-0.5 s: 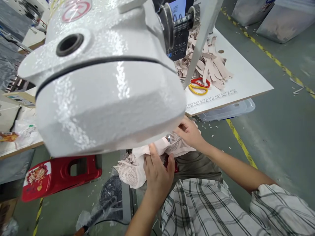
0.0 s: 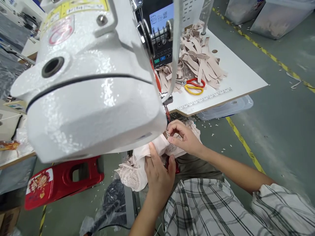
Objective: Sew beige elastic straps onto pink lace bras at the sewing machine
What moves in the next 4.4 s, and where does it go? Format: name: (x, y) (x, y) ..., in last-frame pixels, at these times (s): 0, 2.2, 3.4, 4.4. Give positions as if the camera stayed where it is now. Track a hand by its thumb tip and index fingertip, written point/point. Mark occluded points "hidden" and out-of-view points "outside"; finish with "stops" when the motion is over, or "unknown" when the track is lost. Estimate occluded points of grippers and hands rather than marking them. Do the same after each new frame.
pink lace bra: (161, 144) (132, 176) stops
pink lace bra: hidden (170, 146) (223, 183) (188, 180)
left hand: (170, 155)/(151, 143) (125, 182)/(123, 181) (188, 157)/(187, 156) (186, 161)/(190, 171)
right hand: (167, 138)/(169, 135) (168, 157)/(168, 142) (248, 182)/(218, 162) (190, 163)/(189, 162)

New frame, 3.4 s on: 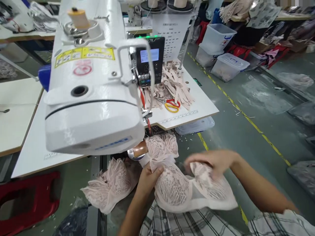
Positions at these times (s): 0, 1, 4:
pink lace bra: (190, 187) (161, 186) (155, 167)
left hand: (163, 165)/(163, 166) (160, 167)/(164, 178) (139, 156)/(143, 151)
right hand: (205, 183)/(186, 169) (164, 170)/(163, 169) (137, 133)/(140, 133)

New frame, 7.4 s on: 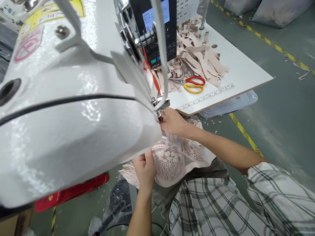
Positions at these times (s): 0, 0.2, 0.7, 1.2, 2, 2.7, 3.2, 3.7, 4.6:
pink lace bra: (176, 157) (178, 155) (180, 155) (219, 186) (182, 168) (171, 165) (167, 181) (170, 178) (176, 171)
left hand: (148, 148)/(148, 153) (151, 146)/(148, 152) (152, 146)/(147, 148) (191, 171)/(203, 176) (158, 175)/(154, 178) (154, 177)/(151, 168) (152, 187)/(156, 187) (157, 196)/(161, 196) (157, 185)/(160, 183)
right hand: (154, 121)/(152, 120) (155, 121)/(153, 120) (159, 121)/(155, 119) (172, 135)/(173, 135) (280, 95)/(287, 108) (157, 176)/(161, 177) (159, 181)/(160, 183) (163, 190)/(163, 187) (162, 181)/(161, 184)

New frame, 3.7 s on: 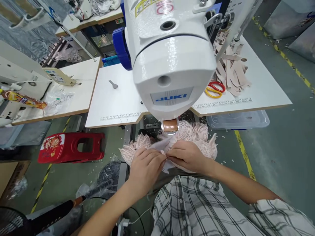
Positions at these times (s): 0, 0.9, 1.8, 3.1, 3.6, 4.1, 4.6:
pink lace bra: (177, 151) (182, 148) (181, 144) (185, 143) (185, 144) (185, 145) (185, 138)
left hand: (163, 160)/(167, 161) (163, 154)/(166, 154) (166, 145)/(166, 148) (178, 149)/(177, 154) (177, 148)/(174, 153) (176, 145)/(173, 151) (163, 134)/(170, 130)
right hand: (169, 157)/(168, 158) (168, 154)/(166, 157) (168, 145)/(166, 149) (186, 148)/(185, 146) (184, 152)/(182, 148) (180, 147)/(178, 148) (177, 124)/(187, 123)

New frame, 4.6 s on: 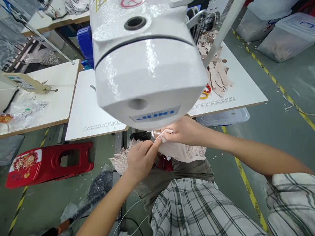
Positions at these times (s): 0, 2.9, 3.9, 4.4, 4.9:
pink lace bra: (177, 148) (175, 141) (149, 159) (166, 156) (175, 152)
left hand: (154, 144)/(161, 140) (154, 140)/(156, 135) (127, 154)/(128, 156) (146, 150)/(150, 153) (153, 149)/(156, 154)

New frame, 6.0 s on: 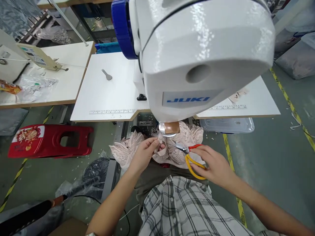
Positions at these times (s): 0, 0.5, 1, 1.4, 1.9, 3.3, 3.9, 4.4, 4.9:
pink lace bra: (175, 153) (171, 152) (170, 150) (170, 150) (175, 152) (186, 145) (186, 143) (187, 142) (190, 141)
red and yellow scissors: (191, 157) (178, 157) (173, 155) (178, 154) (212, 106) hidden hidden hidden (218, 93)
left hand: (161, 139)/(164, 145) (158, 142)/(159, 149) (161, 140)/(159, 146) (154, 138)/(155, 144) (146, 138)/(151, 136) (168, 130)/(166, 128) (167, 129)/(166, 129) (163, 131)/(163, 130) (170, 131)/(169, 130)
right hand: (193, 162)/(188, 152) (181, 158)/(176, 151) (174, 160)/(169, 148) (180, 156)/(175, 149) (207, 103)/(206, 104) unknown

